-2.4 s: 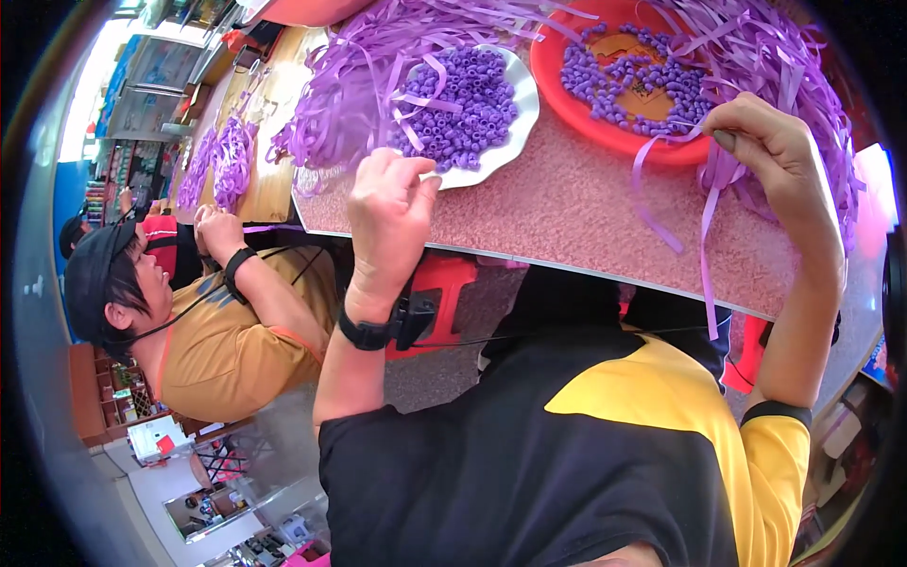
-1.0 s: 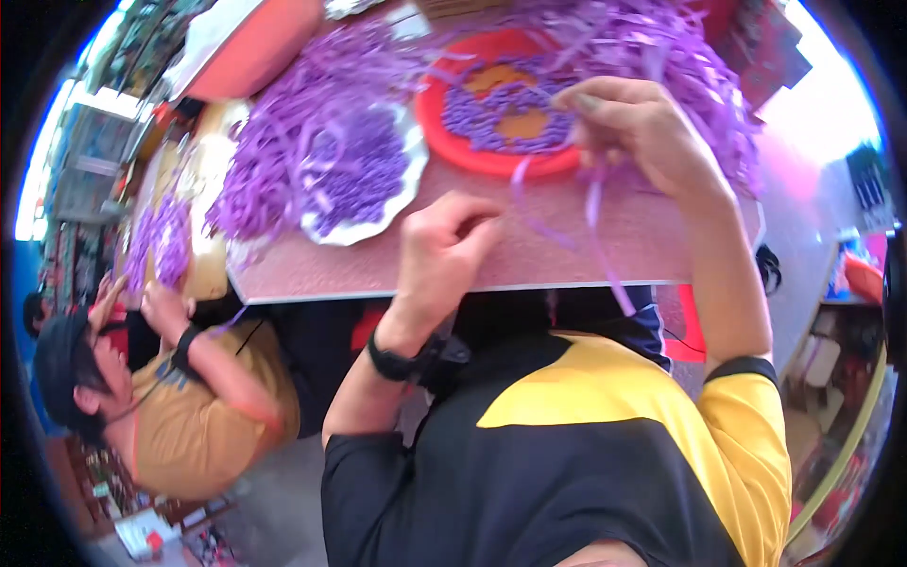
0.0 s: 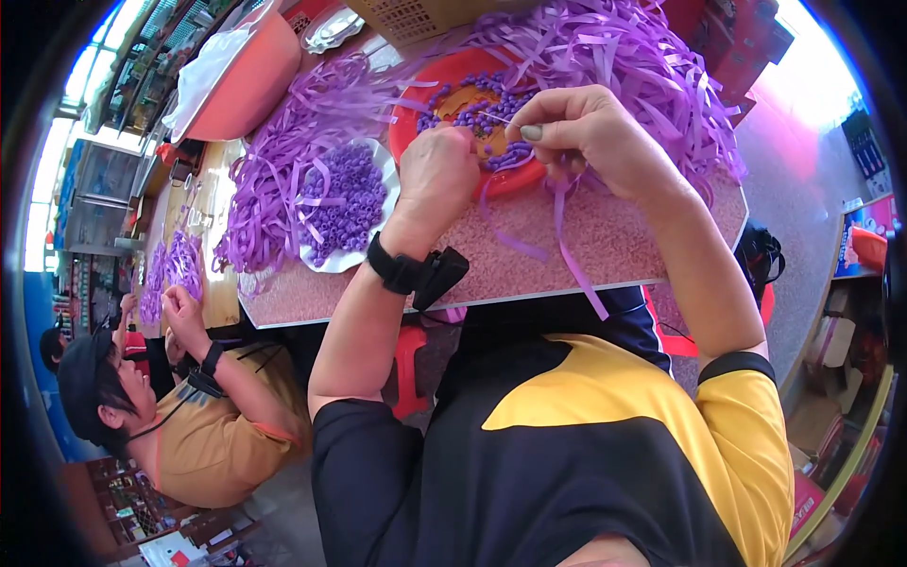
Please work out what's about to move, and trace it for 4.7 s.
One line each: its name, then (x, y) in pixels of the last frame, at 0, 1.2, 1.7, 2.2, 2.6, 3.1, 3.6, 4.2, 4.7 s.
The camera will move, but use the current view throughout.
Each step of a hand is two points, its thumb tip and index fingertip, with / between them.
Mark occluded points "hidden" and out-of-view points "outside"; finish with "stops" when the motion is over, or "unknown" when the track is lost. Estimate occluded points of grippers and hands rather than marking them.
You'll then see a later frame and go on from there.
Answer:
purple satin ribbon: (485, 196) (482, 200) (484, 216) (497, 236) (484, 199) stops
thin metal needle: (507, 125) hidden (497, 135) (497, 152) (484, 149) (486, 150) (495, 134) (492, 135) (481, 145)
small round purple bead: hidden hidden hidden (484, 150) (458, 153) (468, 148) (460, 126) hidden hidden
left hand: (474, 159)/(468, 149) (464, 141)/(469, 135) (455, 138)/(471, 133) (470, 145)/(482, 139) (440, 143)/(451, 136) (449, 143)/(458, 136) (443, 126)/(446, 121) (429, 137)/(440, 130) (439, 143)/(451, 138)
right hand: (528, 131)/(511, 133) (532, 136)/(509, 132) (523, 132)/(504, 130) (515, 167)/(497, 147) (509, 169)/(492, 151) (511, 156)/(491, 155) (519, 143)/(497, 129) stops

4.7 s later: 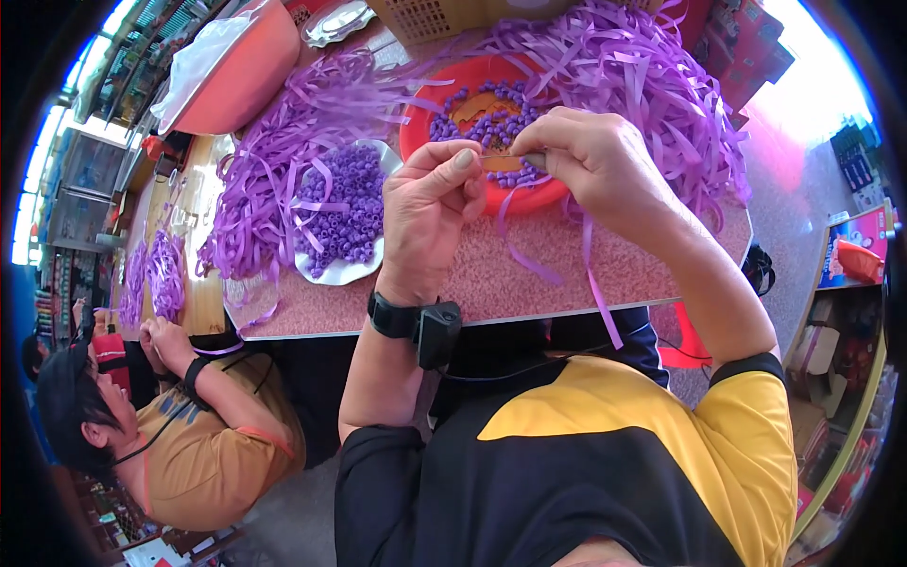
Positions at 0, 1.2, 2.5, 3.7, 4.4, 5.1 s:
purple satin ribbon: (503, 213) (497, 220) (502, 220) (506, 219) (502, 217) (506, 231)
thin metal needle: (503, 156) (504, 154) (488, 200) (487, 197) (487, 199) (487, 211)
left hand: (460, 151)/(471, 146) (373, 279)/(359, 258) (448, 208)/(464, 188) (455, 196)/(467, 173) (455, 201)/(467, 178) (455, 213)/(456, 198)
right hand: (548, 153)/(527, 144) (533, 163)/(501, 146) (530, 198)/(510, 181) (522, 204)/(501, 199) (527, 203)/(512, 197) (532, 212)/(519, 202)

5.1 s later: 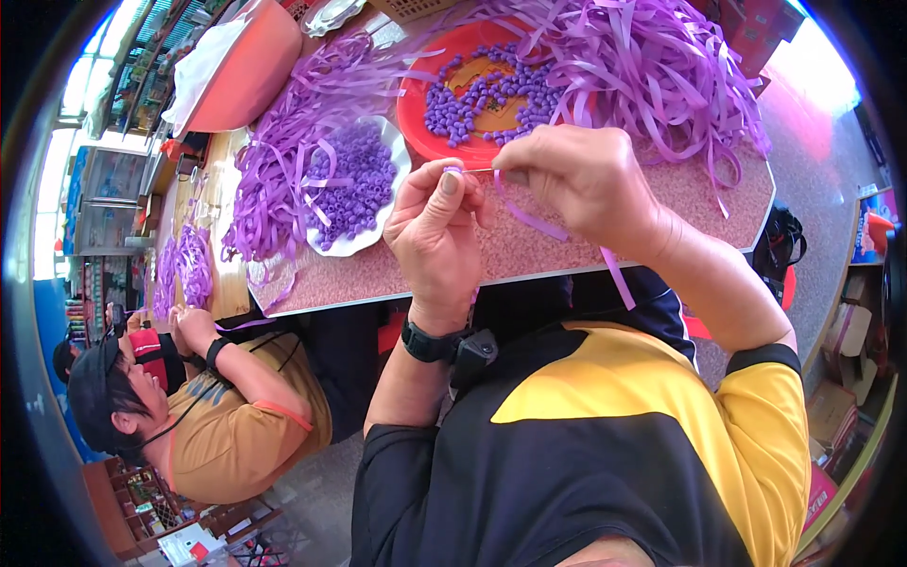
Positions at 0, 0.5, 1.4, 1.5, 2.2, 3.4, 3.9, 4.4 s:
purple satin ribbon: (500, 189) (508, 187) (541, 205) (541, 204) (509, 175) (505, 177) (519, 179) (511, 178)
thin metal needle: (479, 170) (493, 171) (501, 138) (500, 138) (479, 147) (479, 160) stops
purple rose-shaped bead: (452, 170) (477, 169) (526, 132) (526, 133) (492, 142) (495, 155) stops
left hand: (447, 175)/(450, 161) (484, 194)/(474, 174) (539, 278)/(554, 264) (540, 277)/(549, 263) (451, 163)/(466, 155) (449, 172)/(460, 165) (446, 176)/(464, 172) (439, 182)/(451, 179)
right hand: (527, 168)/(510, 158) (520, 172)/(496, 156) (510, 145)/(484, 126) (511, 146)/(485, 128) (538, 143)/(502, 130) (533, 154)/(507, 139) (537, 156)/(517, 147) (543, 155)/(518, 142)

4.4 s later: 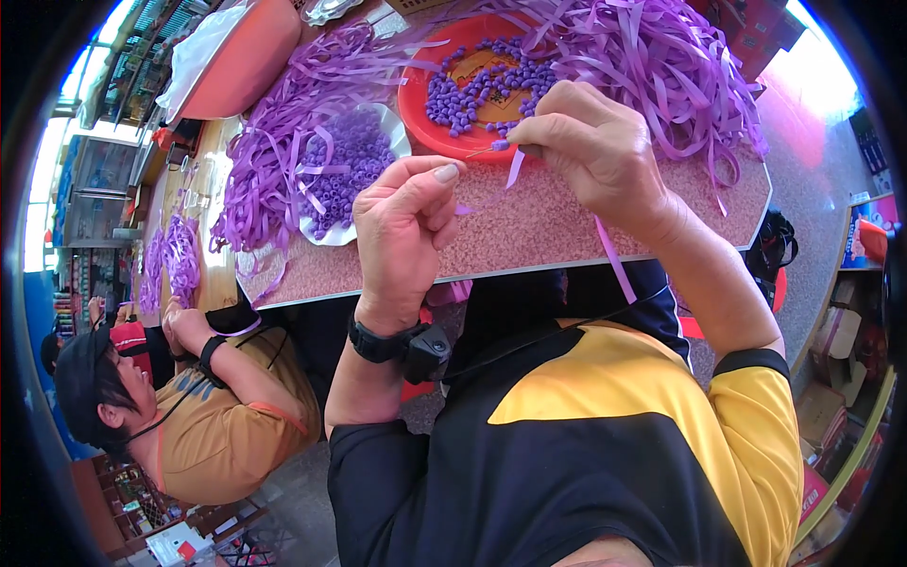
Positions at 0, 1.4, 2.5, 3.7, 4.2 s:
thin metal needle: (482, 153) (484, 157) (483, 162) (480, 177) (467, 191)
purple rose-shaped bead: (500, 145) (498, 150) (497, 155) (495, 168) (478, 181)
right hand: (548, 146)/(526, 131) (544, 146)/(521, 134) (541, 150)/(520, 139) (539, 165)/(516, 154) (538, 156)/(523, 145)

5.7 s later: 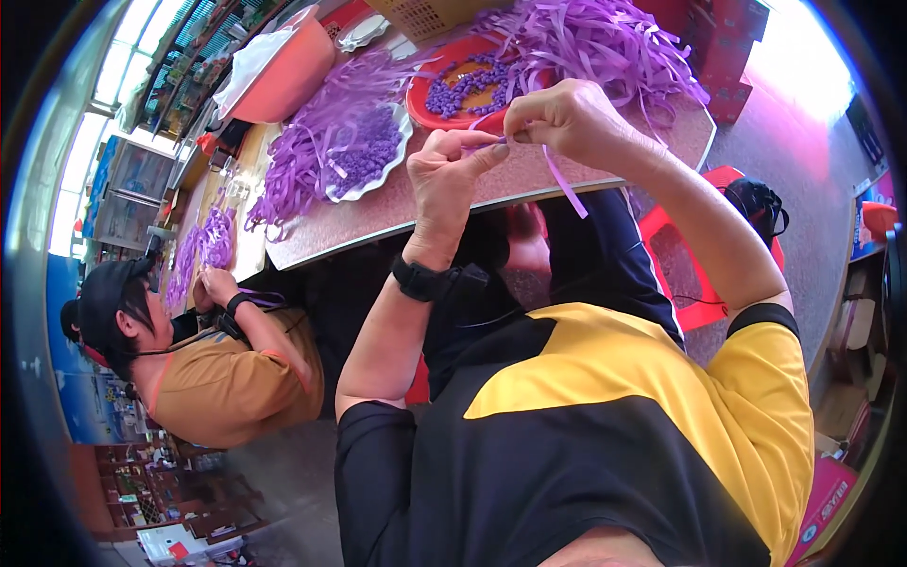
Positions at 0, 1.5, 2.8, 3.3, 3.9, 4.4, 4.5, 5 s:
purple satin ribbon: (507, 140) (491, 140) (499, 106) (494, 108) (496, 103) (497, 105) (495, 83) (502, 82)
thin metal needle: (489, 145) (477, 145) (503, 102) (499, 104) hidden hidden hidden hidden
purple rose-shaped bead: (500, 140) (485, 142) (490, 105) (487, 111) (486, 106) (487, 110) (488, 107) (497, 92)
left hand: (509, 154)/(497, 143) (492, 154)/(479, 147) (491, 115)/(485, 108) (496, 119)/(485, 108) (491, 113)/(481, 109) (486, 120)/(478, 113) (469, 113)/(461, 108) (478, 111)/(450, 74)
right hand: (524, 134)/(521, 127) (509, 139)/(498, 137) (519, 96)/(507, 91) (518, 101)/(504, 96) (520, 94)/(505, 89) (536, 89)/(522, 85) (551, 69)/(536, 65) (551, 69)/(538, 65)

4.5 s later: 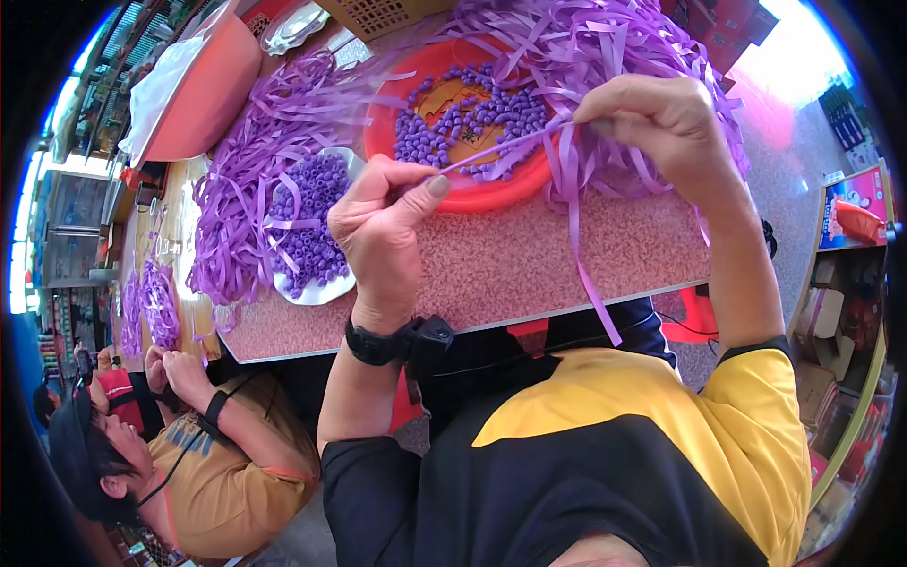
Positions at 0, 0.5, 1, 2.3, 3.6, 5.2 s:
purple satin ribbon: (510, 145) (518, 141) (540, 145) (458, 121) (389, 101) hidden
purple rose-shaped bead: (499, 183) (514, 163) (530, 141) hidden hidden hidden
left hand: (468, 190)/(456, 180) (484, 191)/(443, 131) (529, 153)/(513, 146) (365, 146)/(380, 153) (353, 117)/(355, 106) (371, 239)/(367, 226)
right hand: (595, 129)/(576, 123) (592, 127)/(576, 120) (580, 144)/(565, 131) (655, 39)/(648, 24) (584, 91)/(569, 82) outside/(665, 1)

